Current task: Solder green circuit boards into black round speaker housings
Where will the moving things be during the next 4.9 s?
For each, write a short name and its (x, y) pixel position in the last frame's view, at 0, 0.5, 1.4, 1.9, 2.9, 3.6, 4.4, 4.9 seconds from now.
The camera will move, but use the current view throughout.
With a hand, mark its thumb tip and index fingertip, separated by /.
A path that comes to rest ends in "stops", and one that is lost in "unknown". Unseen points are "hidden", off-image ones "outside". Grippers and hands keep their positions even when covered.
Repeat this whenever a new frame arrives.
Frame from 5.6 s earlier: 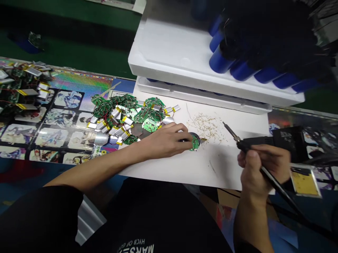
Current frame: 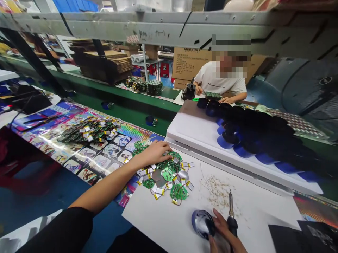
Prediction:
black soldering iron: hidden (235, 224) (228, 211) (242, 221) (251, 227) (220, 213) (226, 209) (226, 210)
blue-black round speaker housing: hidden (200, 215) (200, 215) (200, 215) (201, 206) (198, 200) stops
green circuit board with battery: hidden (171, 152) (208, 189) (216, 208) (225, 218) (202, 207) (200, 202) (200, 201)
left hand: (172, 157)/(172, 153) (175, 149)/(173, 149) (209, 197)/(201, 180) (216, 209)/(212, 188) (203, 223)/(213, 199) (199, 202)/(199, 203) (201, 205)/(200, 205) (202, 205)/(200, 205)

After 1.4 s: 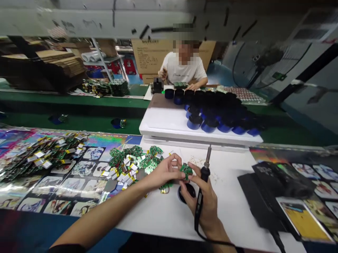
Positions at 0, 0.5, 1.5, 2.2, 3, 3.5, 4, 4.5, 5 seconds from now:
black soldering iron: (203, 181) (215, 184) (223, 186) (200, 186) (203, 180) (203, 181) (203, 183) (202, 184) (224, 189)
blue-black round speaker housing: (186, 193) (186, 193) (186, 186) (182, 183) (182, 184) (183, 184) (184, 184) stops
green circuit board with battery: (186, 170) (195, 183) (204, 188) (186, 187) (183, 184) (183, 183) (184, 183) (184, 184) (187, 185)
left hand: (187, 176)/(180, 165) (193, 184)/(190, 168) (189, 200)/(194, 176) (183, 183)/(183, 184) (184, 186)/(184, 186) (185, 186)/(184, 186) (183, 186)/(183, 188) stops
right hand: (184, 182)/(188, 177) (195, 190)/(200, 184) (201, 196)/(209, 184) (186, 194)/(187, 185) (187, 184)/(195, 183) (187, 186)/(194, 184) (188, 189)/(192, 186) (188, 190)/(191, 186) (226, 192)/(223, 176)

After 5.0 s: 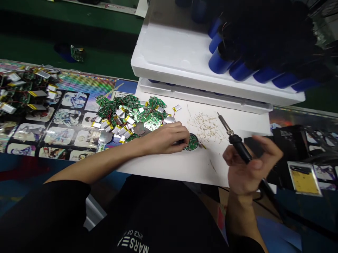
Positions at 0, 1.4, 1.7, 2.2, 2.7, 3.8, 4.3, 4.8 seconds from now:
black soldering iron: (244, 153) (234, 163) (233, 164) (233, 166) (233, 166) (211, 146) (212, 144) (224, 157)
right hand: (250, 157)/(248, 139) (217, 156)/(218, 154) (217, 157)/(218, 156) (216, 159)/(216, 157) (218, 159)/(218, 157) (191, 152)/(198, 141) (194, 148)/(199, 140) (210, 156)/(213, 145)

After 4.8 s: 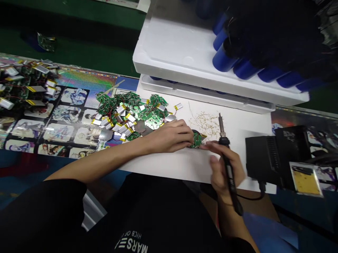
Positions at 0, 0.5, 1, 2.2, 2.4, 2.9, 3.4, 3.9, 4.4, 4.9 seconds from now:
black soldering iron: (227, 156) (238, 189) (233, 188) (233, 189) (233, 189) (248, 187) (256, 176) (240, 149) (240, 160) (242, 161)
blue-black round speaker housing: (194, 138) (194, 138) (194, 138) (194, 139) (194, 139) (194, 139) (195, 138) (194, 138) (193, 137) (121, 63)
green circuit board with battery: (196, 139) (196, 139) (196, 139) (196, 139) (196, 139) (196, 139) (196, 139) (196, 139) (194, 138) (113, 50)
left hand: (192, 143)/(191, 144) (191, 143)/(191, 144) (191, 144)/(191, 144) (191, 144)/(191, 144) (191, 144)/(191, 144) (191, 144)/(191, 144) (191, 142)/(190, 144) (190, 149)/(189, 143) (182, 148)/(181, 142) (119, 75)/(98, 63)
right hand: (212, 155)/(215, 144) (225, 176)/(230, 174) (219, 172)/(220, 171) (216, 173)/(217, 174) (218, 171)/(218, 173) (237, 177)/(241, 176) (246, 163)/(246, 162) (235, 141)/(234, 138) (232, 152)/(229, 148) (237, 152)/(233, 149)

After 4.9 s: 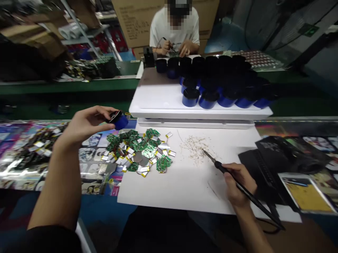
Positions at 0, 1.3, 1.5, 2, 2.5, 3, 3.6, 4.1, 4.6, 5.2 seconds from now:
black soldering iron: (233, 179) (232, 172) (226, 171) (228, 174) (237, 180) (211, 166) (240, 176) (211, 166) (199, 165) (206, 161)
blue-black round speaker housing: (119, 120) (105, 112) stops
green circuit board with battery: (115, 115) (105, 107) stops
blue-black round speaker housing: (190, 97) (189, 119) (190, 174) (189, 175) (189, 175) (189, 175) (190, 174) (183, 161) stops
green circuit board with battery: hidden hidden hidden hidden (134, 125) (187, 151) (212, 165) (194, 164) (183, 164) (183, 161)
left hand: (119, 126)/(108, 120) (190, 127)/(179, 110) (187, 188)/(186, 167) (149, 135)/(154, 132) (145, 128)/(139, 128) (190, 151)/(180, 148) (191, 192)/(197, 158) (182, 156)/(175, 153) (182, 161)/(181, 152) (183, 161)/(180, 161)
right hand: (226, 171)/(223, 168) (230, 169)/(221, 158) (218, 170)/(212, 164) (218, 170)/(213, 163) (224, 169)/(218, 165) (185, 165)/(195, 157) (207, 176)/(223, 168) (196, 172)/(197, 163) (188, 170)/(184, 161) (190, 165)/(191, 159)

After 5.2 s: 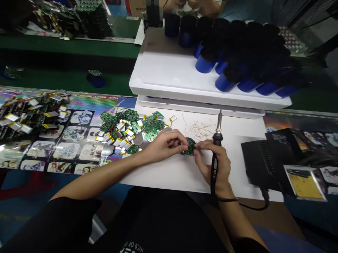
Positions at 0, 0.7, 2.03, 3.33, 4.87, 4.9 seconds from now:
black soldering iron: (216, 149) (213, 147) hidden (229, 168) (211, 153) (211, 154)
left hand: (191, 148)/(186, 147) (191, 149)/(184, 149) (186, 149)/(186, 152) (184, 150)/(185, 152) (188, 151)/(188, 152) (189, 151)/(189, 152)
right hand: (196, 152)/(201, 146) (190, 148)/(201, 143) unknown

